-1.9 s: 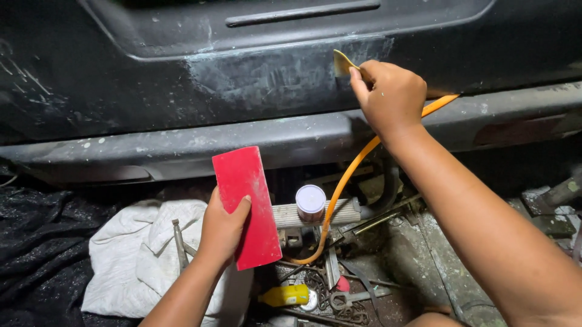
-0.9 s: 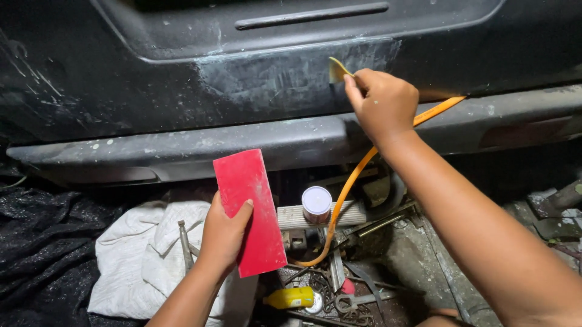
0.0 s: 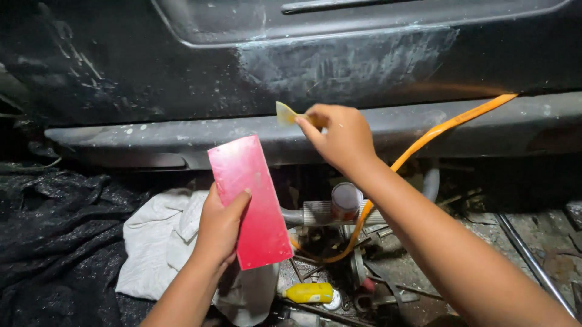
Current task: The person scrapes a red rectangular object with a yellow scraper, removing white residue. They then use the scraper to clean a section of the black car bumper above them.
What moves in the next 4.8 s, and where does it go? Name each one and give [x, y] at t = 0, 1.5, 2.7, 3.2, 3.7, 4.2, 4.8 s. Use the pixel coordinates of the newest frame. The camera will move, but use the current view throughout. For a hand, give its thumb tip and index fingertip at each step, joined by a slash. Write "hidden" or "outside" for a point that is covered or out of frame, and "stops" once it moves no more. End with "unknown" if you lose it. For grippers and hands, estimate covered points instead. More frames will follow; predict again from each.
red rectangular board: [251, 202] [313, 238] [289, 248] [303, 259] [318, 268] [320, 260] [324, 277]
yellow plastic scraper: [297, 117] [351, 226] [343, 247] [361, 227] [396, 191] [381, 210] [357, 236]
left hand: [252, 192]/[244, 177] [308, 218]/[302, 207] [294, 244]/[280, 222] [309, 254]/[297, 227] [326, 256]/[315, 234] [323, 237]/[313, 224] [333, 256]/[320, 233]
right hand: [303, 122]/[307, 122] [355, 234]/[347, 232] [354, 258]/[341, 264] [368, 236]/[358, 243] [400, 206]/[384, 201] [388, 229]/[377, 212] [367, 246]/[360, 235]

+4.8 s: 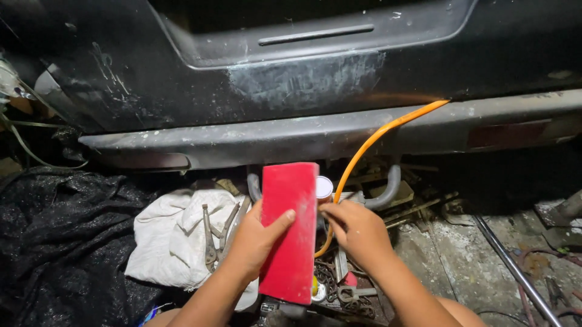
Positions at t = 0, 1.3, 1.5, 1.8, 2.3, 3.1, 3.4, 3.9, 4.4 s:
red rectangular board: [288, 233] [288, 231] [288, 229] [278, 210] [285, 220] [287, 228] [284, 231] [287, 233] [290, 235]
yellow plastic scraper: [321, 210] [338, 176] [328, 186] [332, 199] [332, 220] [330, 205] [330, 202] [329, 203] [322, 208]
left hand: [293, 212]/[288, 203] [294, 210]/[292, 204] [291, 204]/[290, 197] [279, 192]/[274, 190] [290, 197]/[288, 196] [290, 205]/[289, 200] [291, 207]/[291, 203] [295, 208]/[298, 208] [296, 209]/[304, 213]
right hand: [329, 218]/[324, 209] [347, 192]/[343, 175] [335, 199]/[331, 178] [340, 205]/[335, 196] [340, 219]/[345, 230] [337, 207]/[333, 213] [337, 206]/[333, 214] [334, 209]/[328, 222] [328, 216]/[326, 230]

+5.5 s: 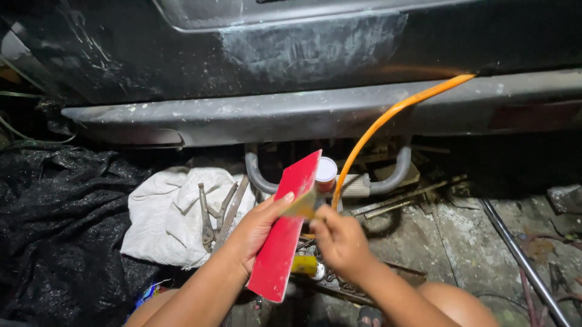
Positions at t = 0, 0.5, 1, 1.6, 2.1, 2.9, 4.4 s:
red rectangular board: [285, 226] [289, 241] [282, 219] [294, 225] [304, 231] [306, 232] [299, 207]
yellow plastic scraper: [311, 212] [338, 169] [320, 219] [317, 215] [317, 220] [312, 225] [306, 199]
left hand: [292, 198]/[301, 199] [294, 204]/[301, 200] [281, 192]/[283, 190] [303, 211]/[291, 185] [279, 190]/[306, 190] [275, 195]/[307, 192] [287, 206]/[294, 189]
right hand: [318, 216]/[320, 227] [339, 188]/[343, 205] [327, 219]/[346, 231] [317, 217]/[325, 214] [316, 219]/[313, 211] [310, 226]/[310, 224] [343, 195]/[335, 188]

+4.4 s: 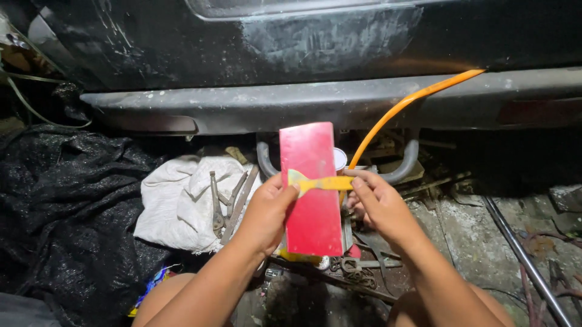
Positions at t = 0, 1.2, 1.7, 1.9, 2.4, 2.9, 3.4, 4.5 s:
red rectangular board: [311, 190] [321, 173] [298, 162] [312, 176] [306, 188] [295, 182] [297, 152] [312, 213]
yellow plastic scraper: [318, 183] [327, 164] [370, 153] [363, 170] [350, 179] [338, 175] [336, 182] [378, 172]
left hand: [301, 188]/[307, 174] [306, 164]/[317, 156] [278, 158]/[287, 144] [289, 166]/[297, 152] [308, 182]/[317, 179] [302, 174]/[304, 172] [295, 167]/[296, 171] [321, 192]/[324, 194]
right hand: [354, 180]/[345, 175] [337, 160]/[324, 175] [383, 144]/[368, 146] [371, 155]/[362, 162] [353, 169]/[345, 176] [342, 165]/[329, 171] [337, 174]/[324, 175] [385, 163]/[366, 173]

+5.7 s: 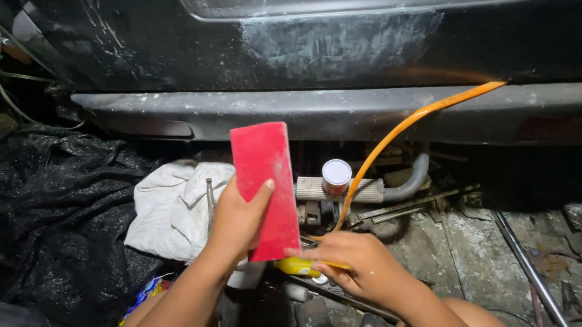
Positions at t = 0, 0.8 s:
red rectangular board: [266, 192] [300, 231]
yellow plastic scraper: [318, 261] [377, 182]
left hand: [270, 182]/[267, 177] [310, 203]/[321, 234]
right hand: [318, 260]/[301, 253] [381, 186]/[370, 167]

